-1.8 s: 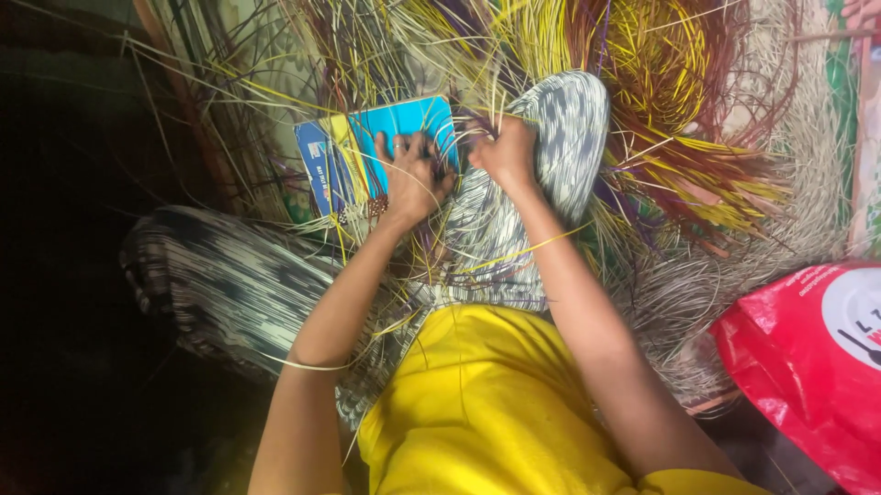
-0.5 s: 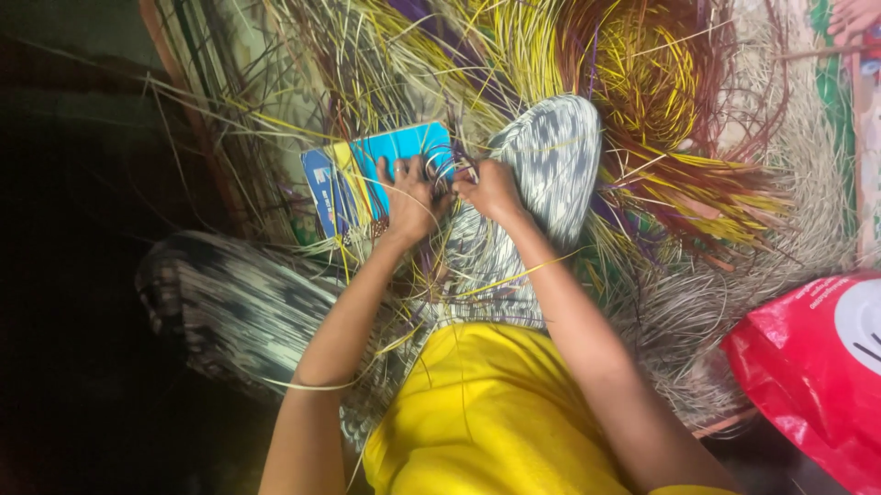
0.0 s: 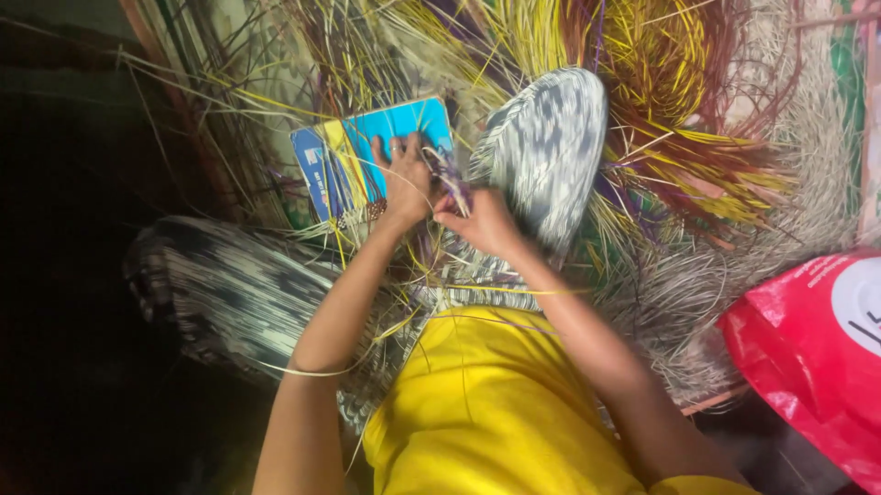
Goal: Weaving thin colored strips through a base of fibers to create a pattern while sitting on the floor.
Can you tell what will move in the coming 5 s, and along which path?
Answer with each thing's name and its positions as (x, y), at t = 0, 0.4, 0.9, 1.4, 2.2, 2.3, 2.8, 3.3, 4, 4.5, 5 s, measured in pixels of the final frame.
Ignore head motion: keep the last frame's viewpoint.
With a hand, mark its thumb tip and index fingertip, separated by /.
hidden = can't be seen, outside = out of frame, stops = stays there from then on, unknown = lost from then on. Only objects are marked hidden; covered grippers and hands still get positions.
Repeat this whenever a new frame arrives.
left hand: (441, 178)/(429, 165) (452, 177)/(435, 160) (455, 178)/(444, 170) (452, 178)/(445, 165) (457, 178)/(445, 166) (456, 180)/(440, 172) (449, 177)/(436, 160) (441, 161)/(429, 147) (452, 177)/(443, 162) (460, 172)/(449, 149) (448, 137)/(430, 128)
right hand: (440, 219)/(440, 211) (458, 199)/(455, 206) (465, 196)/(463, 202) (462, 193)/(466, 200) (453, 136)/(465, 137) (465, 154)/(474, 149) (456, 178)/(464, 176) (441, 195)/(452, 185) (462, 178)/(464, 192) (469, 187)/(481, 192) (468, 162)/(464, 155)

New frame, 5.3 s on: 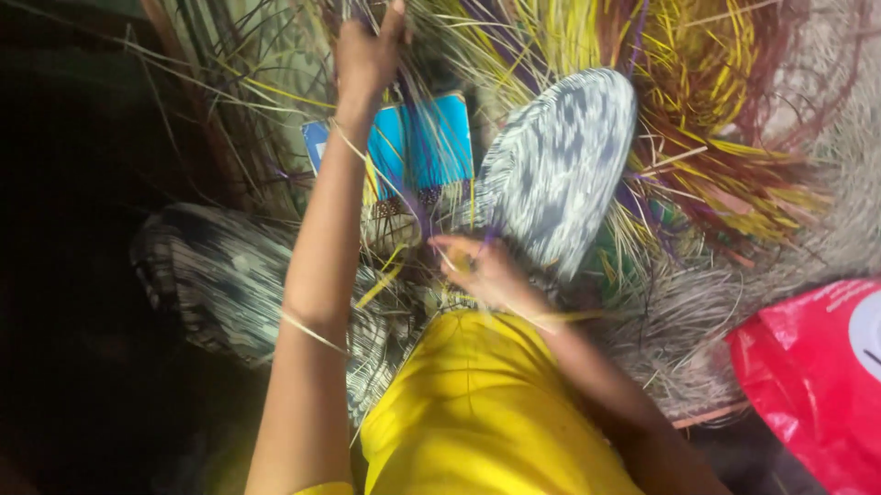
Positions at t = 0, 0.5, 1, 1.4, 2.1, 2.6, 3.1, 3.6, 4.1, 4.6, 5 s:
woven band with long multicolored fiber strands: (410, 202) (400, 203) (389, 207) (380, 204) (335, 236) (354, 225) (347, 224) (375, 206) (388, 197) (386, 212) (386, 220)
left hand: (400, 8)/(402, 47) (328, 45)/(344, 52) (360, 117)/(334, 84) (453, 293)/(428, 246) (379, 277)/(325, 251) (382, 269)/(344, 246) (325, 243)/(319, 241) (325, 229)/(312, 236) (324, 216)/(319, 218) (324, 231)/(322, 228) (340, 222)/(313, 239)
right hand: (446, 271)/(435, 244) (415, 313)/(397, 269) (442, 178)/(423, 164) (349, 174)/(331, 123) (417, 76)/(407, 56) (303, 211)/(294, 210) (298, 233)/(279, 222) (446, 143)/(445, 137) (446, 139)/(441, 124) (457, 144)/(451, 112) (448, 230)/(430, 219)

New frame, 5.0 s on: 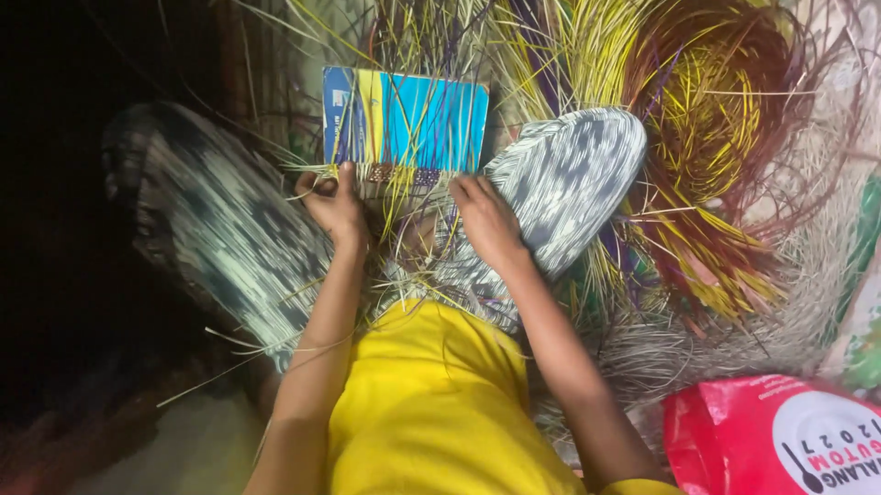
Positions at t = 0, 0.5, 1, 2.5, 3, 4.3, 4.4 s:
left hand: (349, 163)/(313, 170) (456, 226)/(432, 201) (428, 233)/(429, 222) (350, 157)/(327, 144) (352, 161)/(328, 140) (378, 147)/(337, 144) (383, 151)/(331, 140)
right hand: (463, 202)/(448, 186) (420, 160)/(407, 146) (425, 147)/(411, 137) (381, 203)/(369, 197) (342, 142)/(343, 127) (477, 152)/(485, 146) (454, 158)/(463, 148)

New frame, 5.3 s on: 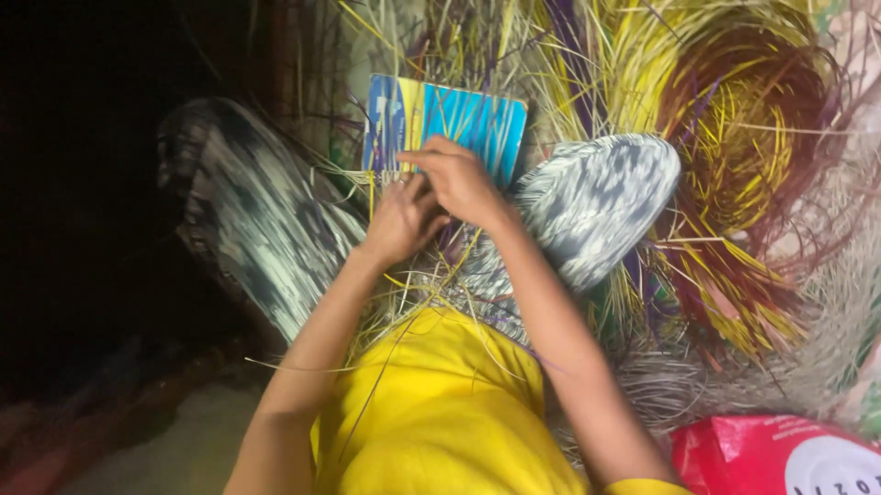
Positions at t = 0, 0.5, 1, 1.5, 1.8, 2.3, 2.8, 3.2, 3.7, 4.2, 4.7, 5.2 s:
left hand: (446, 221)/(437, 204) (406, 177)/(407, 170) (386, 143)/(388, 133) (384, 142)/(386, 147) (383, 144)/(383, 153) (378, 122)/(375, 117) (461, 217)/(443, 225) (476, 199)/(470, 211) (472, 195)/(471, 211) (463, 197)/(471, 211) (488, 209)/(479, 218) (480, 206)/(475, 220)
right hand: (423, 164)/(395, 159) (473, 47)/(463, 15) (398, 150)/(379, 146) (394, 123)/(389, 120) (421, 80)/(408, 74) (455, 50)/(438, 5) (490, 183)/(498, 176) (476, 185)/(479, 174) (471, 182)/(482, 174) (474, 160)/(479, 152) (490, 167)/(493, 155) (484, 184)/(482, 161)

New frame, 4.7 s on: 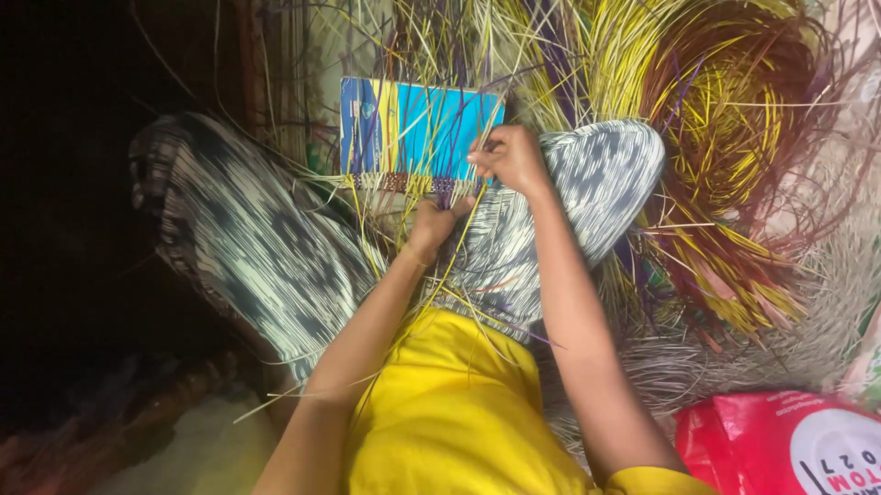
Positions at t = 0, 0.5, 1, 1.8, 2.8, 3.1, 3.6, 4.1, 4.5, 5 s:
left hand: (473, 203)/(465, 213) (464, 200)/(461, 215) (424, 184)/(428, 203) (446, 196)/(440, 212) (413, 199)/(414, 210) (352, 215)/(336, 205) (374, 189)/(378, 195) (372, 182)/(383, 193) (368, 191)/(375, 197) (400, 179)/(402, 175)
right hand: (472, 160)/(474, 149) (466, 178)/(464, 154) (434, 172)/(445, 170) (445, 172)/(448, 163) (407, 162)/(430, 160) (415, 164)/(419, 137) (398, 140)/(409, 126) (418, 179)/(409, 176) (386, 94)/(362, 84) (452, 118)/(441, 114)

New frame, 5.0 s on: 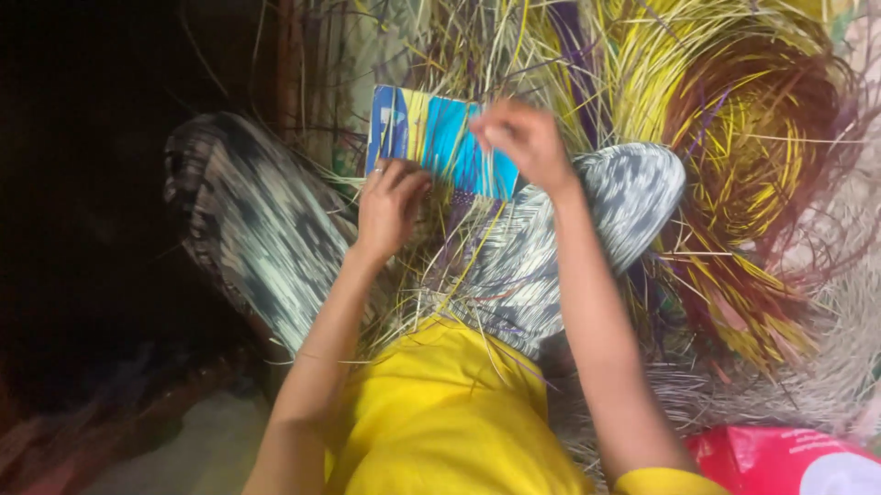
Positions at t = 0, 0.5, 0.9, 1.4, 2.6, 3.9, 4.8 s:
left hand: (428, 182)/(431, 179) (457, 210)/(461, 189) (454, 194)/(460, 192) (451, 194)/(464, 183) (462, 199)/(490, 180) (382, 188)/(374, 161) (362, 188)/(367, 186)
right hand: (483, 126)/(472, 123) (521, 139)/(525, 140) (498, 125)/(505, 121) (489, 95)/(493, 79) (492, 65)/(489, 77) (532, 129)/(537, 90) (520, 211)/(521, 208)

